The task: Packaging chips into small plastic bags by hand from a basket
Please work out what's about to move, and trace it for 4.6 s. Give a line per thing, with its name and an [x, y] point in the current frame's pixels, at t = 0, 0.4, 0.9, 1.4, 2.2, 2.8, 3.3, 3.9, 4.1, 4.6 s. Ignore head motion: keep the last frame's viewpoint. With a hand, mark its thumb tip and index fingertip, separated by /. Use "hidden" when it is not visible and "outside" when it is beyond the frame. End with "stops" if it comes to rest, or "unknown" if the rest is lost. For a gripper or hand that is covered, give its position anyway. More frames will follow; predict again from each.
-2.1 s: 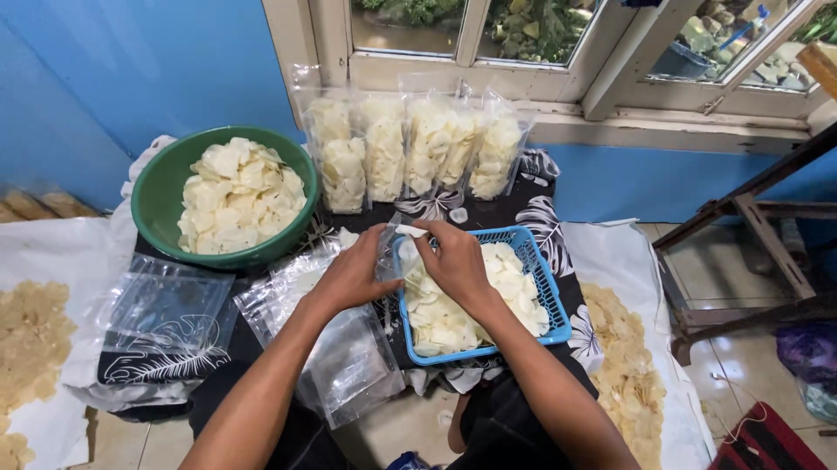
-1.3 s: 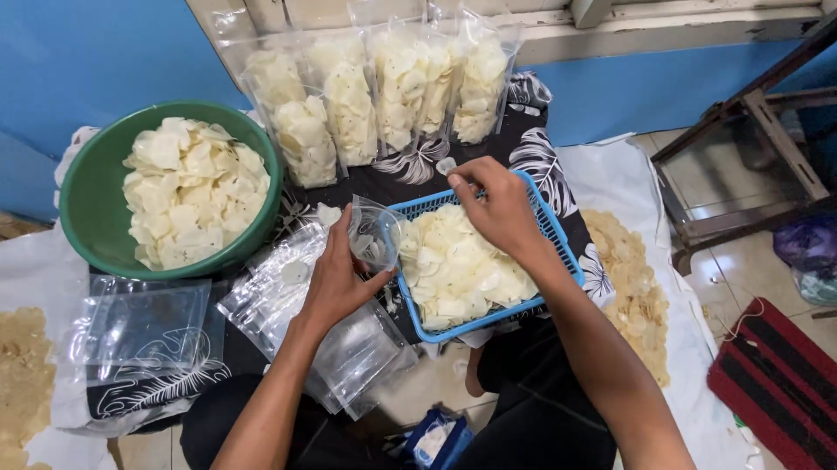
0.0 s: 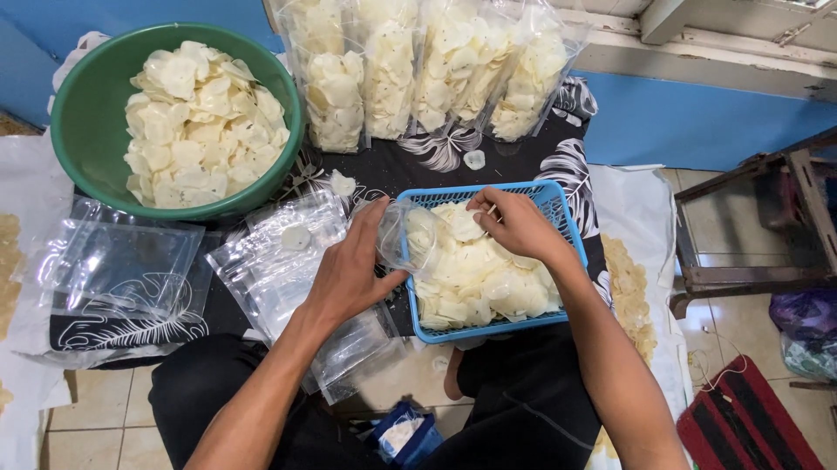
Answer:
small clear plastic bag: [404, 236] [403, 231] [411, 231] [416, 229] [384, 214] [414, 225] stops
pale chip: [468, 225] [484, 206] [470, 211] hidden hidden hidden hidden hidden hidden hidden
left hand: [401, 268]/[387, 198] [404, 260]/[382, 196] [420, 263]/[390, 194] [427, 264]/[396, 193] [406, 250]/[355, 185] [421, 267]/[385, 198] [422, 268]/[389, 199] [425, 268]/[394, 199] stops
right hand: [481, 219]/[476, 210] [497, 193]/[479, 190] [453, 204]/[456, 192] [468, 199]/[452, 168] [483, 246]/[477, 224] [468, 229]/[478, 203] [469, 220]/[483, 197] [464, 241]/[464, 209] [465, 236]/[460, 217] [476, 245]/[474, 219]

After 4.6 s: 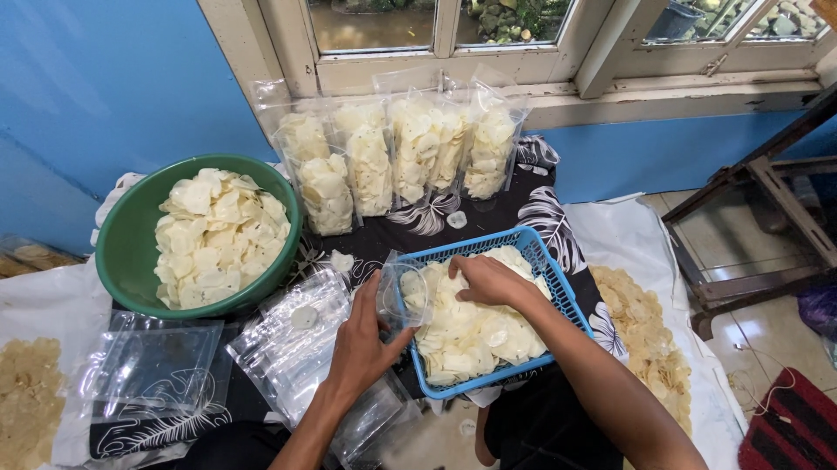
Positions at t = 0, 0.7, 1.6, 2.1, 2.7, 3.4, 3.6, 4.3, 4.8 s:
pale chip: hidden [457, 257] [439, 244] [417, 270] hidden hidden hidden hidden hidden
right hand: [464, 301]/[457, 277] [437, 268]/[456, 265] [441, 252]/[448, 237] [422, 280]/[418, 267] [448, 248]/[449, 239] [470, 297]/[464, 273] [480, 277]/[471, 263] [479, 281]/[478, 267] [488, 259]/[493, 259]

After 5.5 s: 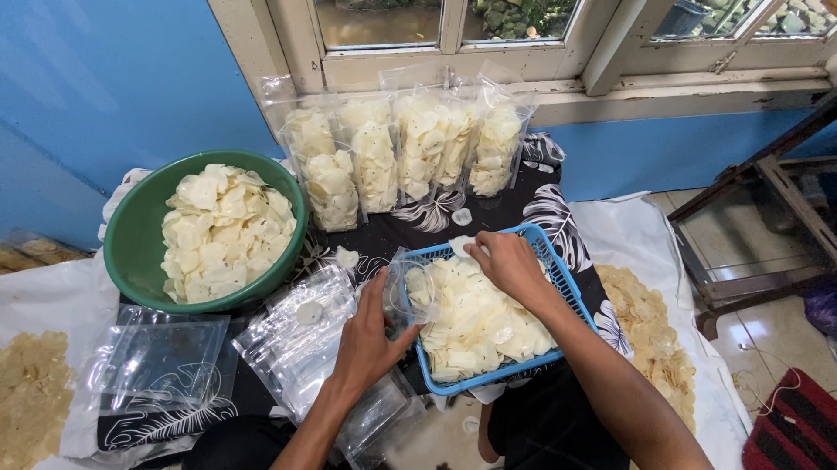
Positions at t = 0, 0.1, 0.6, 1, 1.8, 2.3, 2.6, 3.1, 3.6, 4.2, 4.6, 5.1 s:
pale chip: [462, 245] [462, 236] [426, 275] [418, 279] hidden hidden hidden hidden hidden hidden hidden hidden
pale chip: hidden hidden hidden hidden hidden hidden hidden hidden hidden [453, 264] [428, 265] [415, 276]
left hand: [420, 326]/[383, 268] [420, 326]/[383, 269] [420, 325]/[386, 269] [418, 327]/[385, 269] [408, 321]/[370, 269] [405, 323]/[358, 269] [416, 326]/[378, 271] [415, 325]/[379, 271] [414, 325]/[380, 271] [413, 323]/[383, 273] stops
right hand: [470, 248]/[482, 254] [470, 240]/[477, 246] [433, 284]/[434, 279] [428, 292]/[427, 270] [453, 257]/[443, 246] [461, 317]/[454, 279] [462, 318]/[449, 299] [462, 287]/[469, 278] [464, 278]/[457, 276] [463, 276]/[455, 258] [442, 265]/[434, 257] [430, 278]/[422, 272]

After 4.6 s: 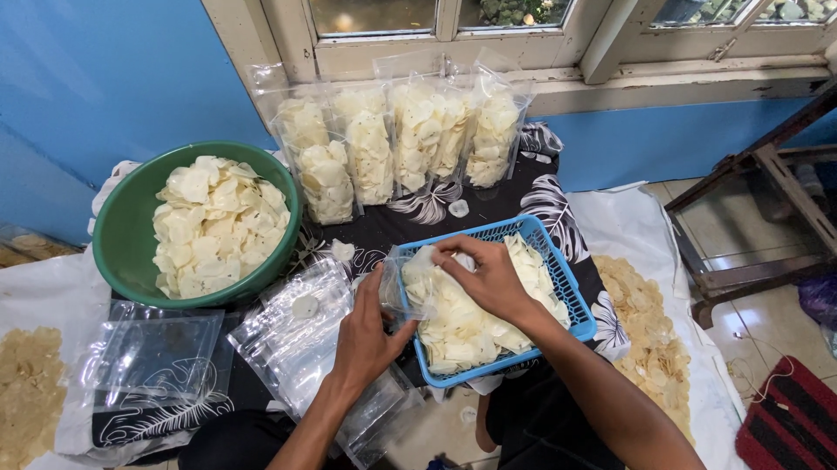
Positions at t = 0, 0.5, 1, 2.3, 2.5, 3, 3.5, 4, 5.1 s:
pale chip: [425, 258] [412, 270] hidden hidden hidden hidden hidden hidden hidden
pale chip: hidden hidden hidden [457, 262] [460, 247] [446, 251] [416, 272] hidden hidden
right hand: [439, 259]/[431, 251] [427, 272]/[419, 266] [417, 277]/[401, 266] [461, 273]/[457, 255] [454, 255]/[448, 246] [433, 253]/[431, 242] [427, 259]/[422, 263] [441, 237]/[438, 240] [462, 305]/[459, 298]

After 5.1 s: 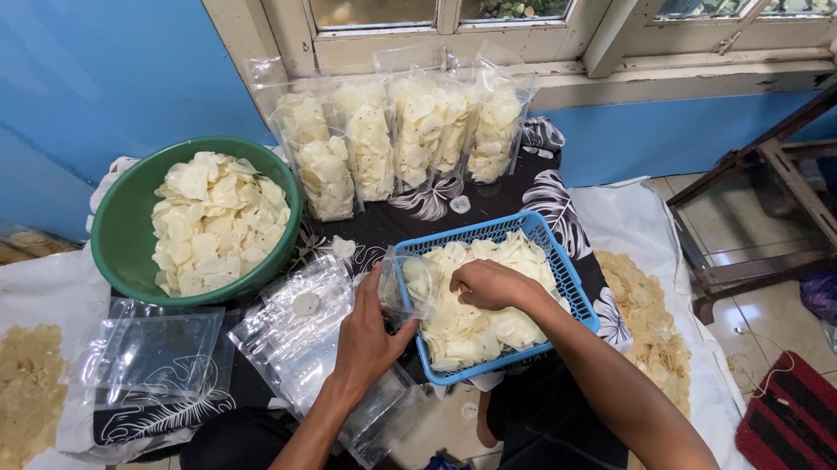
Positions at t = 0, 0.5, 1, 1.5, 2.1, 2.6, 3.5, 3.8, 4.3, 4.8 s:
right hand: [463, 300]/[460, 293] [459, 305]/[457, 290] [455, 274]/[456, 280] [422, 268]/[423, 272] [428, 257]/[421, 244] [444, 300]/[452, 300] [459, 266]/[451, 249] [463, 282]/[454, 269] [457, 285]/[452, 282] [457, 280]/[453, 267]

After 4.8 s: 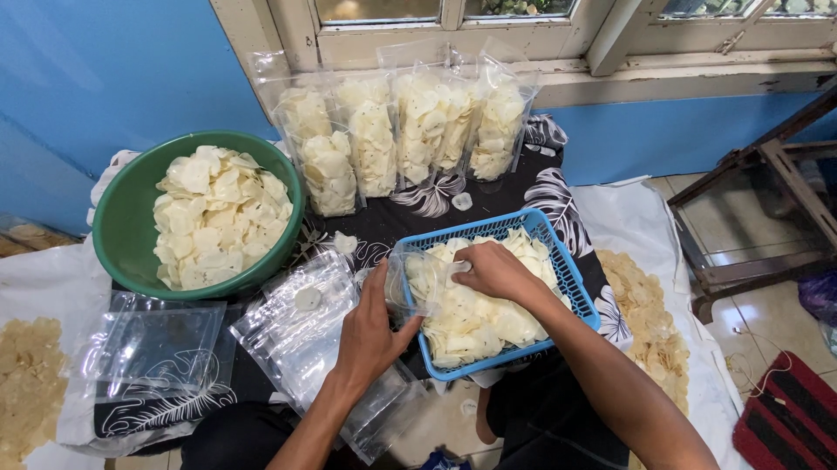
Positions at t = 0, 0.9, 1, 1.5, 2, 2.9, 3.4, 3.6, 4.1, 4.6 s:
pale chip: [458, 268] [417, 265] hidden hidden hidden hidden hidden hidden hidden hidden
pale chip: hidden hidden hidden hidden hidden hidden [461, 248] [458, 257] [460, 243] [439, 265]
right hand: [459, 278]/[456, 265] [430, 270]/[413, 265] [427, 270]/[414, 263] [452, 234]/[450, 240] [446, 307]/[454, 294] [454, 277]/[453, 272] [461, 252]/[456, 252] [460, 259]/[456, 258] [460, 248]/[456, 236] [436, 270]/[431, 262]

